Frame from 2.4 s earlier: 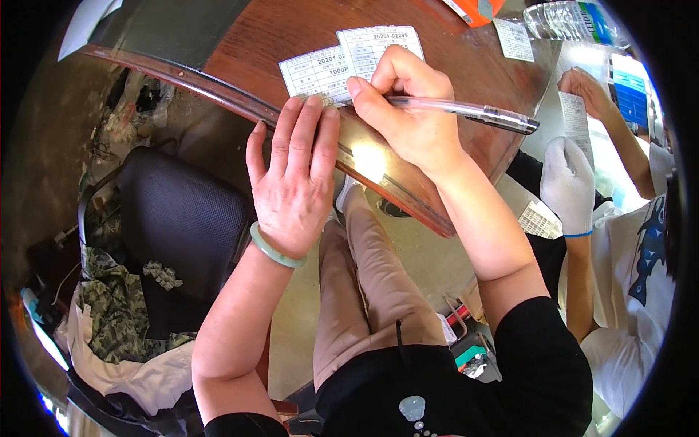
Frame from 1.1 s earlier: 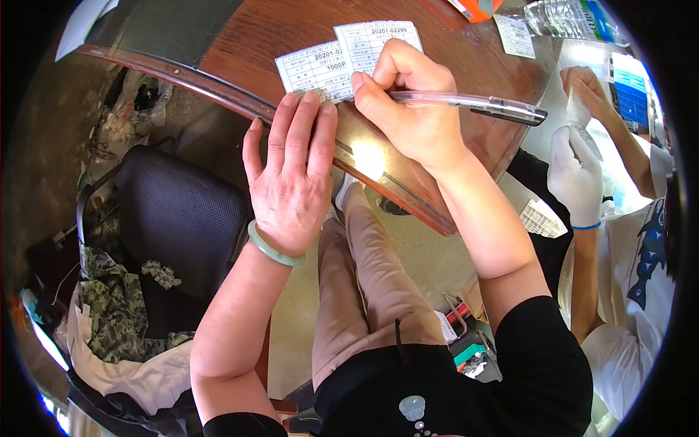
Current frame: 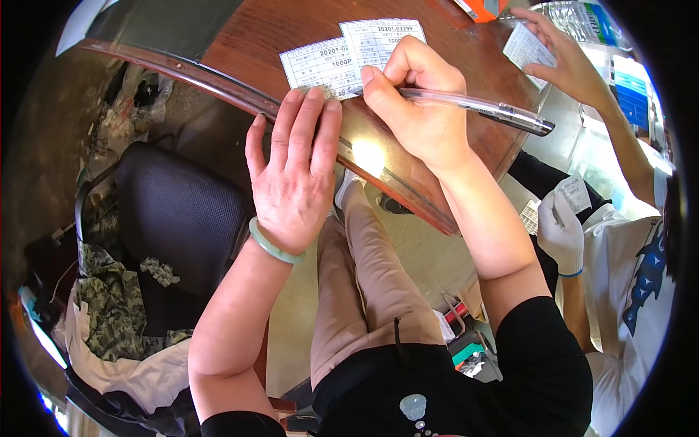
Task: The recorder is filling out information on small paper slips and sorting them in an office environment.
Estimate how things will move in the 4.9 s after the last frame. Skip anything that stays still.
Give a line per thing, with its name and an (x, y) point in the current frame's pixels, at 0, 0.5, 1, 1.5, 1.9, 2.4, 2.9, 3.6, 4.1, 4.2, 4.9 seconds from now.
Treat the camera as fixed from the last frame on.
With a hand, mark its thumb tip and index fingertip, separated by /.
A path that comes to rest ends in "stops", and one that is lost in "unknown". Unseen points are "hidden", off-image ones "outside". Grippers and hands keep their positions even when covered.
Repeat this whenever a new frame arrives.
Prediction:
clear pen with black cap: (464, 103) (458, 109) (483, 128) (513, 126) (510, 125) (504, 112) (493, 113) (501, 115) (494, 122) (500, 123) (478, 127)
white printed paper slip: (319, 70) (316, 73) (312, 73) (286, 24) stops
white printed paper slip: (381, 45) (381, 45) (381, 45) (381, 45) (385, 51) (382, 77) stops
left hand: (309, 161)/(331, 100) (311, 163)/(330, 103) (291, 151)/(311, 104) (279, 126)/(313, 64) (372, 146)/(374, 89) (379, 182)/(375, 115) (388, 179)/(381, 107) (387, 181)/(382, 109) (388, 178)/(381, 107) stops
right hand: (362, 73)/(400, 89) (362, 79)/(398, 93) (398, 85)/(433, 105) (460, 80)/(482, 104) (458, 82)/(475, 97) (437, 66)/(459, 93) (421, 71)/(445, 92) (430, 73)/(453, 98) (425, 84)/(450, 104) (433, 81)/(455, 102) (399, 89)/(426, 108)

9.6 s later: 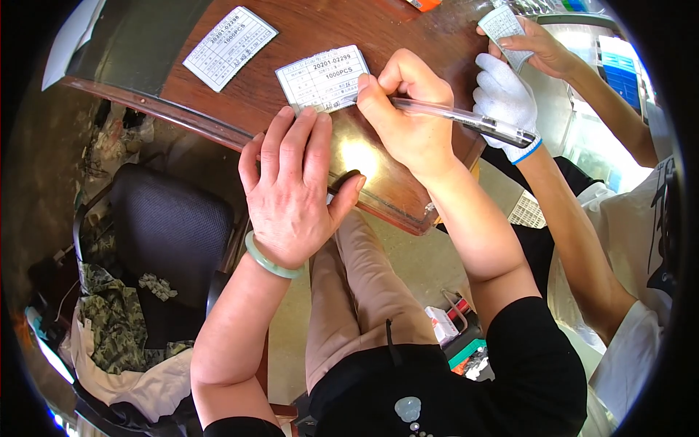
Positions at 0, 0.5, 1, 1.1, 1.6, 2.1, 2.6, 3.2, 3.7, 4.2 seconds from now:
clear pen with black cap: (441, 111) (440, 111) (443, 113) (442, 112) (382, 161) (345, 252) (329, 373) (352, 420) (299, 404) (284, 386)
right hand: (355, 81)/(387, 99) (355, 84)/(387, 100) (357, 85)/(390, 102) (358, 84)/(389, 101) (351, 115)/(340, 101) (324, 231)/(294, 212) (293, 357)/(274, 370) (283, 409)/(289, 417) (272, 393)/(259, 389) (277, 381)/(251, 367)

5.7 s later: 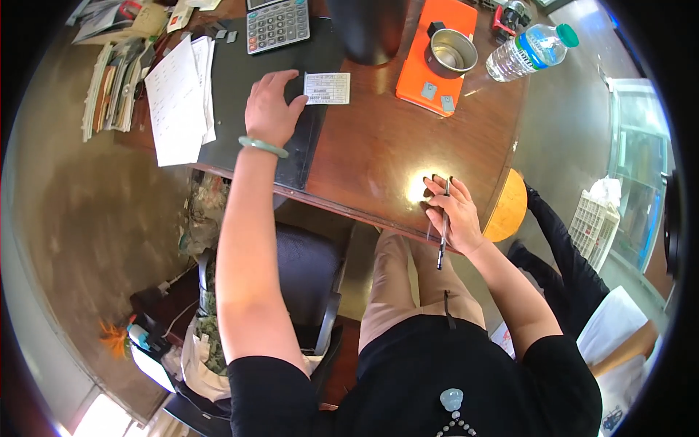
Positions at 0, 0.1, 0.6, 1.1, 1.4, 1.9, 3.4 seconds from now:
clear pen with black cap: (444, 224) (445, 224) (443, 225) (444, 211) (482, 221) (511, 264) (391, 216)
white printed paper slip: (327, 88) (328, 88) (328, 92) (361, 172) (403, 213) (449, 290) outside
left hand: (301, 99)/(295, 74) (312, 97)/(313, 66) (331, 113)/(325, 97) (373, 175)/(369, 164) (353, 218)/(363, 207) (408, 279)/(404, 275) outside
right hand: (430, 210)/(434, 203) (432, 210)/(435, 204) (431, 208)/(434, 202) (403, 192)/(417, 170) (438, 204)/(443, 181) (477, 259)/(483, 239) (357, 231)/(351, 223)

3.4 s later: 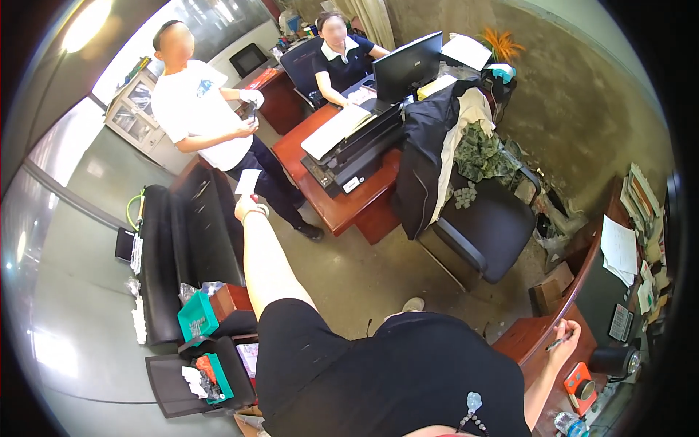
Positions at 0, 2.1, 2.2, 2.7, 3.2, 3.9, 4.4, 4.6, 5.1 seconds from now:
clear pen with black cap: (560, 342) (501, 309) (502, 312) (504, 328) (504, 341) (505, 328) (495, 316) (494, 311) (490, 302)
white printed paper slip: (248, 182) (342, 172) (346, 173) (389, 180) (413, 189) (394, 193) (346, 194) (325, 200) (292, 207)
left hand: (247, 190)/(247, 191) (324, 178)/(326, 175) (328, 178)/(329, 175) (371, 181)/(372, 177) (395, 189)/(395, 184) (376, 196)/(376, 191) (330, 204)/(333, 204) (314, 211)/(317, 213) (290, 215)/(292, 217)
right hand: (563, 323)/(567, 322) (504, 299)/(509, 295) (504, 301)/(509, 296) (507, 320)/(512, 317) (508, 330)/(514, 327) (505, 319)/(511, 315) (498, 303)/(503, 300) (497, 299)/(502, 296) (494, 295)/(498, 291)

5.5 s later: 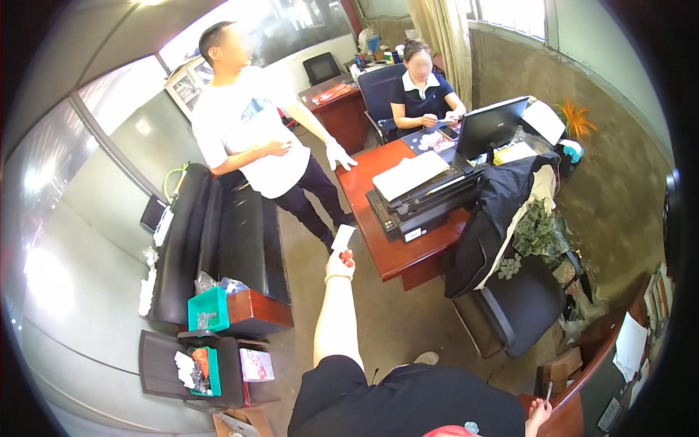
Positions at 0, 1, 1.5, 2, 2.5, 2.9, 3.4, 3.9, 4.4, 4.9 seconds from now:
clear pen with black cap: (548, 393) (557, 425) outside outside outside hidden hidden hidden hidden hidden
white printed paper slip: (343, 238) (334, 232) (360, 271) (360, 293) (384, 275) (385, 280) (394, 244) (367, 211) (356, 191) (365, 202)
left hand: (338, 246)/(340, 248) (332, 232)/(335, 234) (351, 279)/(355, 281) (351, 300)/(354, 302) (369, 272)/(370, 269) (372, 276)/(374, 273) (379, 241)/(380, 239) (344, 209)/(348, 211) (346, 203)/(350, 208) (356, 211)/(358, 215)
right hand: (541, 400)/(544, 399) (543, 428)/(544, 431) (546, 405)/(548, 403) (491, 403)/(492, 400) (459, 332)/(458, 329) (396, 279)/(395, 279) (407, 243)/(410, 243) (377, 215)/(377, 220) (364, 196)/(365, 200) (370, 206)/(371, 210)

